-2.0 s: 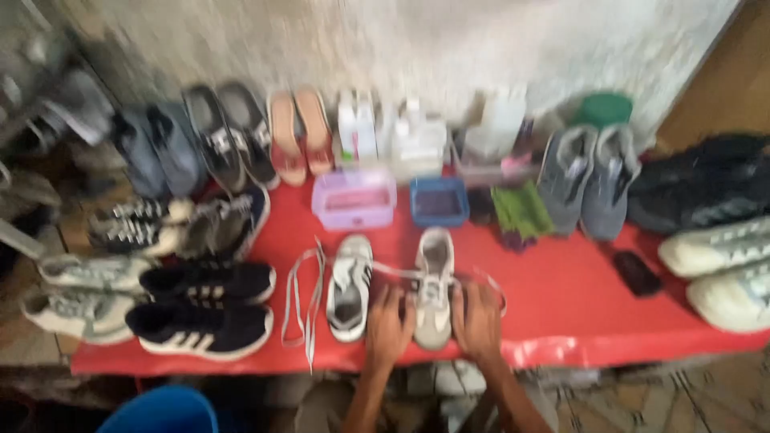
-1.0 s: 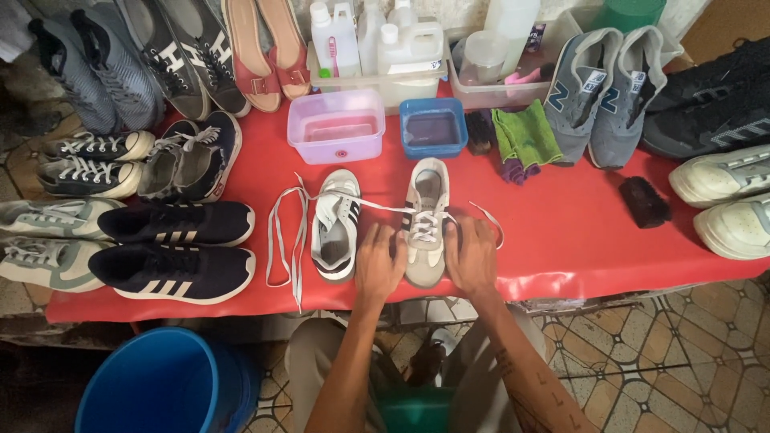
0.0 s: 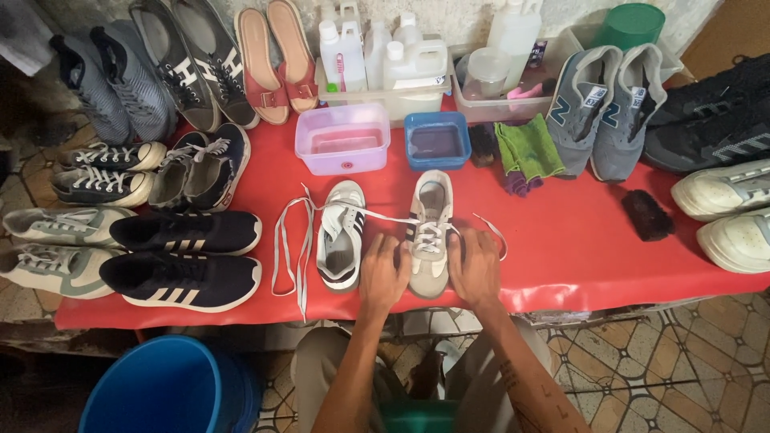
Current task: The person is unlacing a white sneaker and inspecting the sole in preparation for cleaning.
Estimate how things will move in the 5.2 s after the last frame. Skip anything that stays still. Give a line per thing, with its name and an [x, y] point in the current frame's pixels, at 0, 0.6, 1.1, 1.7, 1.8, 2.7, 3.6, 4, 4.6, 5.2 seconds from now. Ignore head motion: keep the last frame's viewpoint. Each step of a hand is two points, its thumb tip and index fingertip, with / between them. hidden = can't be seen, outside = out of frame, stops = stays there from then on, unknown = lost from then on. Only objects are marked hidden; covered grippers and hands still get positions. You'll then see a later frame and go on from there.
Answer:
left hand: [406, 247]/[399, 251] [405, 246]/[400, 251] [405, 246]/[399, 251] [405, 246]/[400, 248] [407, 246]/[400, 248] [408, 247]/[401, 241] [427, 236]/[423, 228] [426, 237]/[420, 235] stops
right hand: [453, 237]/[456, 237] [454, 237]/[458, 239] [454, 237]/[458, 239] [453, 237]/[457, 238] [453, 237]/[457, 237] [453, 237]/[456, 238] [433, 234]/[438, 230] [436, 245]/[438, 239] [433, 239]/[439, 231] [430, 241]/[433, 236]

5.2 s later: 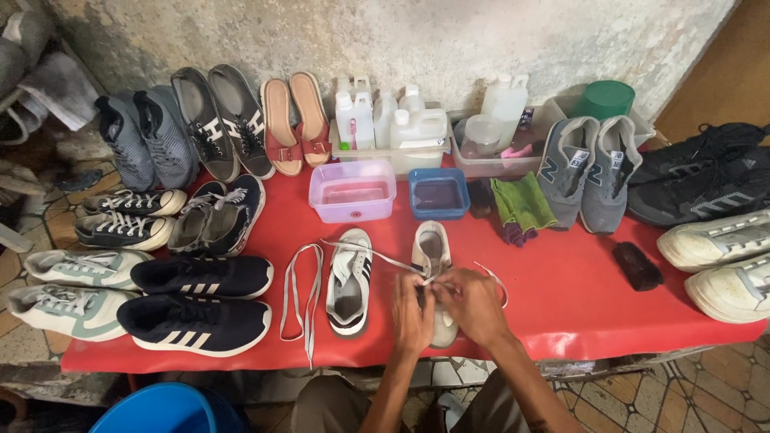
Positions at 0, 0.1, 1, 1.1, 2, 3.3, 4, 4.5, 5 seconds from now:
white shoelace: [430, 280] [430, 280] [446, 280] [448, 279] [453, 282] [447, 283] [448, 275] [433, 278] [446, 278]
left hand: [428, 286]/[423, 284] [428, 286]/[423, 284] [427, 285]/[422, 284] [427, 287]/[422, 287] [424, 286]/[420, 287] [426, 284]/[421, 288] [437, 278]/[438, 274] [410, 281]/[408, 277] [437, 276]/[438, 273]
right hand: [435, 289]/[438, 284] [436, 290]/[439, 287] [470, 284]/[475, 289] [481, 276]/[486, 287] [507, 280]/[495, 282] [459, 284]/[465, 276] [446, 282]/[451, 277] [443, 284]/[452, 279] [447, 286]/[453, 286]

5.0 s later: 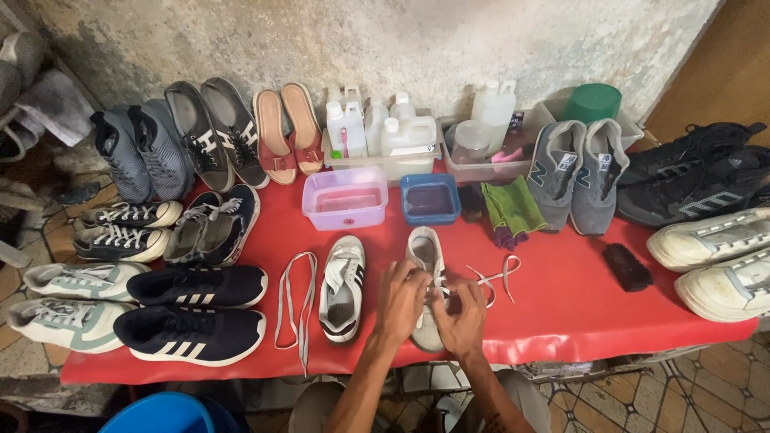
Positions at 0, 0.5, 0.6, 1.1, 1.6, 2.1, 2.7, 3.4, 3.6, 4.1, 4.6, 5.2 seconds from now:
white shoelace: [437, 284] [433, 284] [436, 283] [434, 285] [431, 287] [431, 288] [433, 288] [425, 283] [419, 279] [429, 285] [416, 289] [424, 293]
left hand: [428, 282]/[428, 279] [427, 285]/[426, 270] [432, 284]/[433, 274] [431, 266]/[431, 280] [425, 270]/[426, 267] [423, 271]/[424, 272] [432, 289]/[429, 282] [411, 278]/[411, 276] [391, 271]/[381, 257] [416, 277]/[417, 280] [369, 275]/[358, 266] [425, 304]/[414, 290]

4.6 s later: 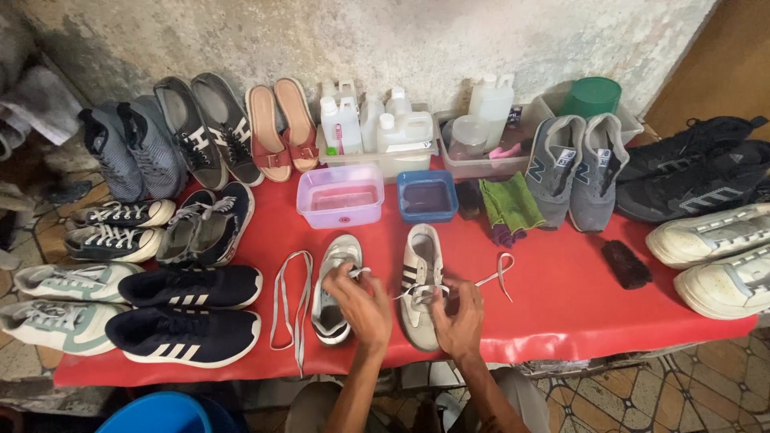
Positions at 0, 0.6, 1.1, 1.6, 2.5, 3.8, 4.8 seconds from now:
white shoelace: [411, 289] [420, 292] [421, 291] [430, 288] [428, 288] [397, 287] [379, 293]
left hand: [363, 274]/[353, 265] [421, 303]/[410, 289] [419, 295]/[415, 286] [426, 284]/[426, 287] [426, 287]/[418, 291] [365, 271]/[357, 284] [325, 271]/[327, 272]
right hand: [436, 291]/[444, 287] [442, 289]/[441, 284] [432, 303]/[442, 306] [430, 296]/[441, 291] [431, 294]/[440, 294] stops

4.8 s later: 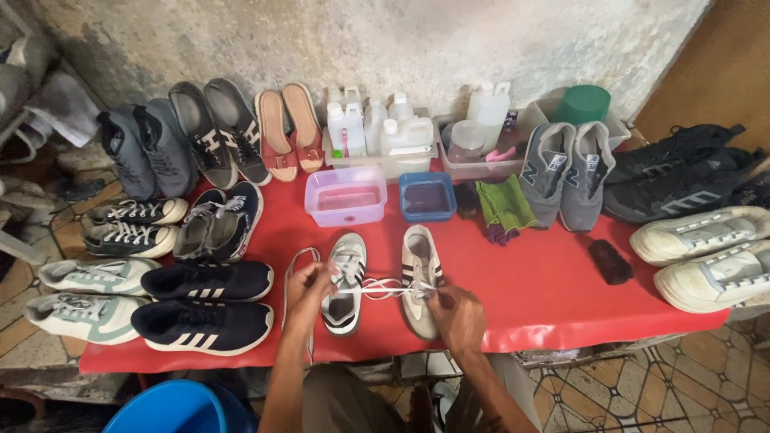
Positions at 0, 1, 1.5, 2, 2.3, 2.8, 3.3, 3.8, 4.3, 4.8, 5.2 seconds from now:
white shoelace: [383, 289] [372, 289] [417, 294] [416, 287] [421, 285] [434, 285] [440, 287] [443, 288] [452, 290] [437, 288] [427, 289]
left hand: [333, 269]/[335, 269] [422, 307]/[421, 273] [428, 303]/[408, 279] [428, 304]/[409, 281] [432, 301]/[408, 278] [430, 301]/[406, 278] [432, 302]/[407, 279] [432, 301]/[406, 278] [430, 298]/[408, 283] [423, 303]/[414, 270] [427, 292]/[426, 288]
right hand: [434, 296]/[439, 293] [422, 286]/[425, 283] [429, 284]/[429, 283] [418, 299]/[419, 286] [447, 281]/[445, 279] [468, 273]/[468, 295] [492, 282]/[488, 302] [497, 285]/[495, 299] [537, 258]/[534, 284] [511, 274]/[517, 262] [435, 295]/[440, 294]

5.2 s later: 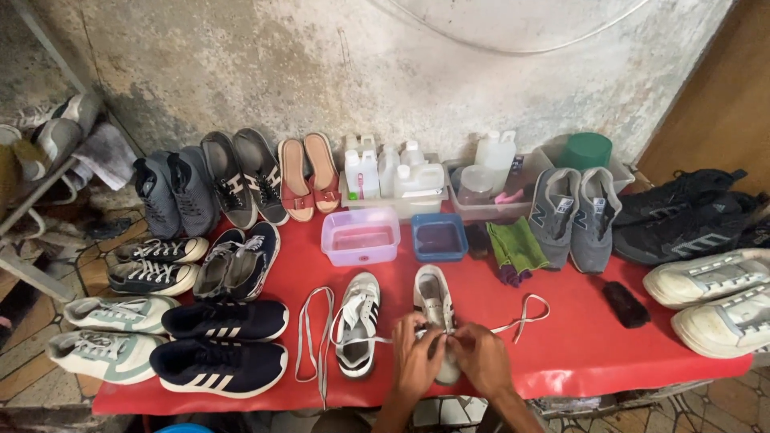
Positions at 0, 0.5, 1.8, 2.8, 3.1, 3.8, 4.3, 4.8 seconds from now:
white shoelace: [443, 334] [443, 336] [436, 336] [411, 340] [399, 341] [355, 348] [384, 346] [358, 349]
left hand: [443, 337]/[441, 333] [433, 334]/[432, 330] [426, 338]/[422, 344] [384, 331]/[378, 351] [358, 335]/[360, 350] [270, 347]/[268, 327] [340, 334]/[339, 308] [432, 356]/[426, 334]
right hand: [450, 340]/[456, 340] [453, 343]/[457, 342] [449, 342]/[453, 347] [451, 342]/[454, 343] [451, 340]/[453, 346] [450, 342]/[455, 346] [436, 343]/[440, 337] [436, 340]/[435, 345]

